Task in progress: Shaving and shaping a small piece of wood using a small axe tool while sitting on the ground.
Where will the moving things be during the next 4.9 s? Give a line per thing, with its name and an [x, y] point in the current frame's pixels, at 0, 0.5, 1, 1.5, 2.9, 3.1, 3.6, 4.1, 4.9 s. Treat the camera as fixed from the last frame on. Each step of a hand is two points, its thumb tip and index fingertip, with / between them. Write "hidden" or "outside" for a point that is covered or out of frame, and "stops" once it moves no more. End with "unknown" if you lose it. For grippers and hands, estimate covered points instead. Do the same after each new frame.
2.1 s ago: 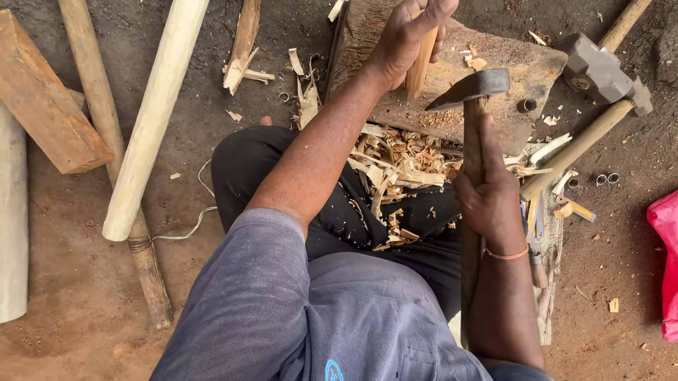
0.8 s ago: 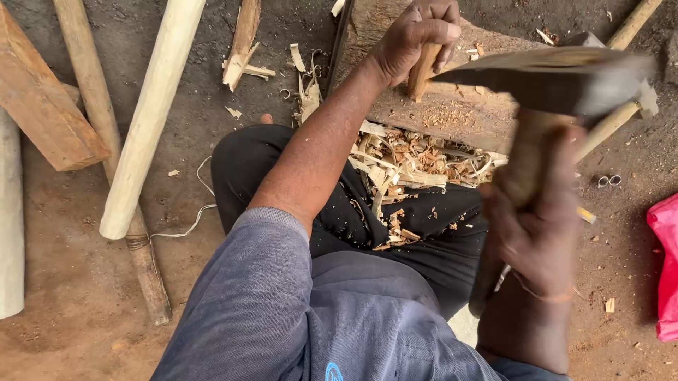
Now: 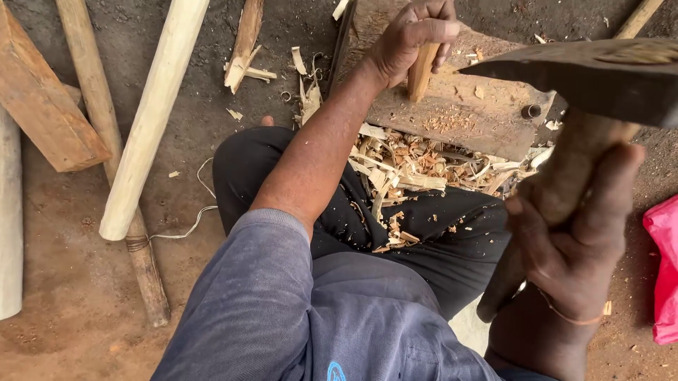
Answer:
small adze with wooden handle: [572, 164] [587, 162] [542, 151] [475, 183] [496, 338] [496, 338] [496, 338] [511, 216] [649, 285]
short wooden peg: [424, 64] [425, 62] [426, 56] [432, 49] [483, 192] [490, 182] [437, 73] [430, 89] [429, 92]
metal ferrule ring: [531, 111] [531, 111] [531, 111] [531, 111] [524, 301] [542, 281] [544, 129] [538, 123] [538, 123]
left hand: [453, 33]/[442, 37] [453, 34]/[443, 36] [456, 26]/[446, 29] [451, 41]/[439, 16] [471, 218]/[509, 191] [477, 205]/[513, 175] [449, 33]/[473, 52] [462, 46]/[452, 64] [458, 50]/[462, 66]
right hand: [505, 202]/[604, 149] [510, 203]/[622, 162] [489, 201]/[558, 132] [475, 182]/[500, 151] [473, 232]/[519, 217] [485, 213]/[533, 204] [534, 132]/[555, 106] [459, 198]/[510, 147] [500, 210]/[601, 153]

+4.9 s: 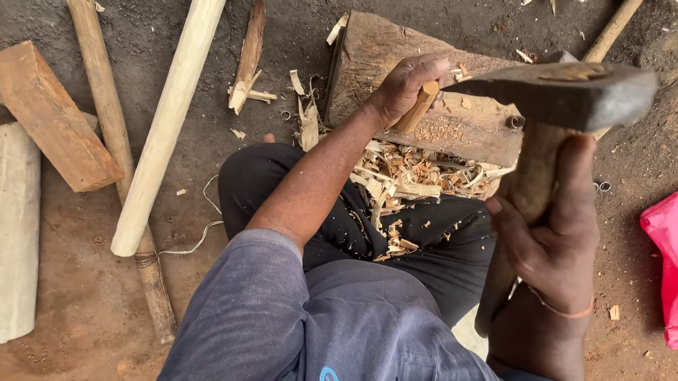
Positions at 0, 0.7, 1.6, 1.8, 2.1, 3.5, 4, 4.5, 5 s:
small adze with wooden handle: [538, 169] [510, 150] [471, 166] [513, 173] [498, 166] [470, 149] [471, 158] [493, 174] [478, 170]
left hand: [441, 69]/[447, 84] [442, 70]/[444, 88] [441, 75]/[439, 89] [441, 77]/[436, 91] [440, 77]/[437, 90] [445, 80]/[441, 95] [442, 79]/[437, 96] [439, 75]/[433, 97] [444, 81]/[442, 95]
right hand: [489, 204]/[568, 141] [471, 190]/[525, 118] [465, 192]/[513, 121] [491, 206]/[589, 133] [481, 203]/[546, 131] [469, 194]/[520, 123] [464, 189]/[511, 121] [475, 200]/[522, 126] [476, 202]/[535, 130]

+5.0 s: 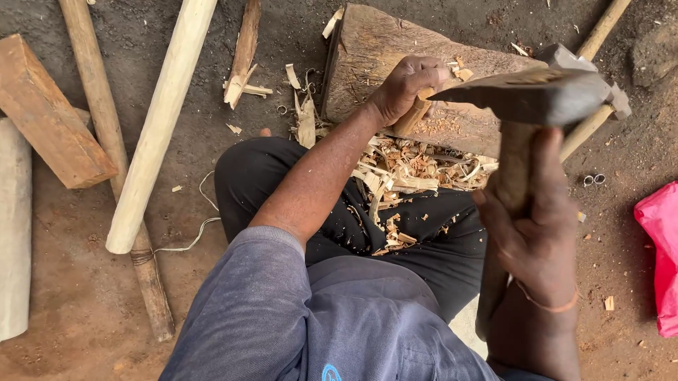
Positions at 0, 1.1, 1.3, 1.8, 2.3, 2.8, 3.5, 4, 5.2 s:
small adze with wooden handle: [515, 164] [482, 163] [484, 163] [536, 183] [497, 171] [477, 159] [525, 175] [522, 176] [486, 154]
left hand: [444, 76]/[441, 90] [442, 78]/[444, 91] [441, 78]/[434, 95] [442, 76]/[435, 96] [440, 80]/[433, 99] [439, 86]/[438, 97] [432, 73]/[426, 92] [436, 75]/[430, 90] [427, 65]/[425, 83]
right hand: [478, 198]/[540, 125] [461, 186]/[508, 124] [461, 191]/[507, 126] [494, 208]/[590, 144] [477, 192]/[540, 135] [460, 185]/[499, 121] [483, 205]/[550, 141] [481, 201]/[563, 125] [463, 183]/[511, 112]

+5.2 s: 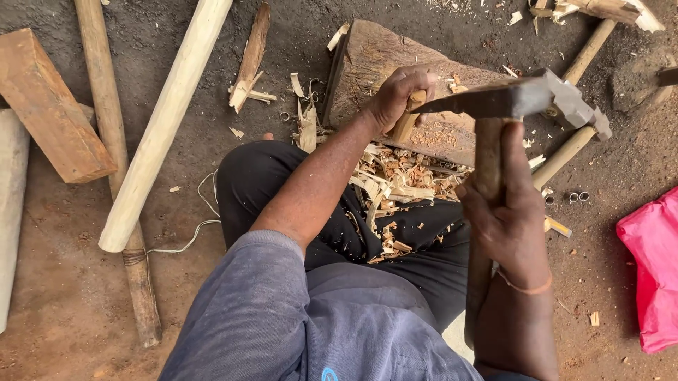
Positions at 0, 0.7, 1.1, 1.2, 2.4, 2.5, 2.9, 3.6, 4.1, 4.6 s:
small adze with wooden handle: [488, 164] [487, 173] [471, 168] [475, 162] [520, 186] [488, 173] [486, 170] [524, 183] stops
left hand: [431, 77]/[428, 94] [437, 92]/[433, 106] [435, 91]/[434, 105] [435, 91]/[436, 105] [436, 89]/[432, 103] [438, 90]/[433, 105] [438, 88]/[433, 104] [436, 87]/[435, 98] [430, 77]/[425, 95] [436, 83]/[430, 97]
right hand: [464, 191]/[513, 124] [472, 200]/[535, 147] [469, 194]/[524, 132] [459, 188]/[502, 126] [480, 210]/[562, 142] [472, 201]/[531, 140] [473, 199]/[533, 136] [487, 205]/[571, 144] [485, 205]/[568, 133] [483, 206]/[581, 133]

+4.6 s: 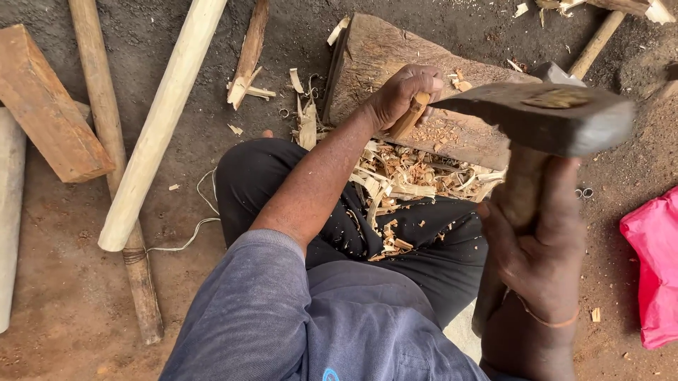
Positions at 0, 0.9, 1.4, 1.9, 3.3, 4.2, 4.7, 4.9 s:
small adze with wooden handle: [523, 185] [491, 160] [461, 181] [487, 213] [466, 193] [497, 171] [520, 165] [448, 159]
short wooden peg: [410, 115] [406, 104] [419, 124] [448, 225] [417, 93] [407, 105] [403, 104] [399, 103]
left hand: [435, 86]/[430, 100] [432, 55]/[427, 77] [458, 81]/[428, 84] [478, 224]/[475, 214] [420, 62]/[438, 66] [426, 81]/[425, 86] [424, 79]/[423, 80] [425, 85]/[419, 85]
right hand: [484, 206]/[580, 132] [466, 176]/[521, 111] [437, 181]/[487, 145] [454, 234]/[418, 222] [445, 215]/[483, 167] [475, 202]/[524, 150] [465, 193]/[510, 140] [435, 193]/[463, 136]

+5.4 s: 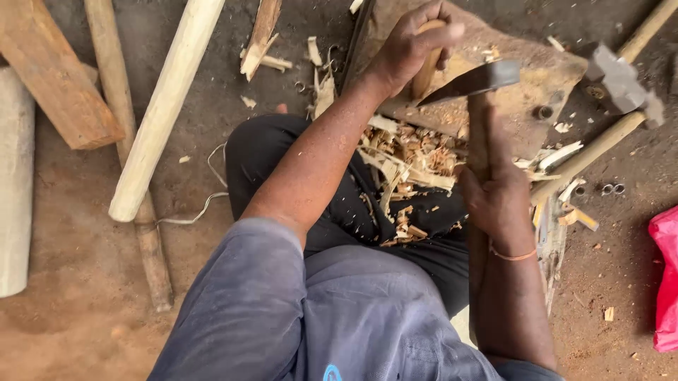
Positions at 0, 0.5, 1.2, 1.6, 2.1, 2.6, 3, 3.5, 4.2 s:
small adze with wooden handle: [480, 135] [479, 143] [494, 127] [490, 125] [490, 136] [484, 158] [512, 163] [502, 157] [512, 146]
short wooden peg: [427, 61] [439, 43] [590, 88] [580, 86] [641, 102] [435, 64] [432, 85] [432, 86] [434, 76]
left hand: [458, 35]/[453, 36] [464, 40]/[452, 12] [605, 100]/[617, 60] [590, 100]/[601, 60] [657, 124]/[665, 83] [445, 28]/[444, 24] [461, 65]/[454, 63] [461, 53]/[464, 47] [459, 54]/[454, 50]
right hand: [463, 172]/[497, 109] [453, 175]/[496, 116] [460, 184]/[478, 156] [456, 185]/[472, 159] [455, 190]/[475, 160] [460, 186]/[509, 128] [481, 200]/[543, 146] [475, 191]/[533, 131] [485, 178]/[541, 122]

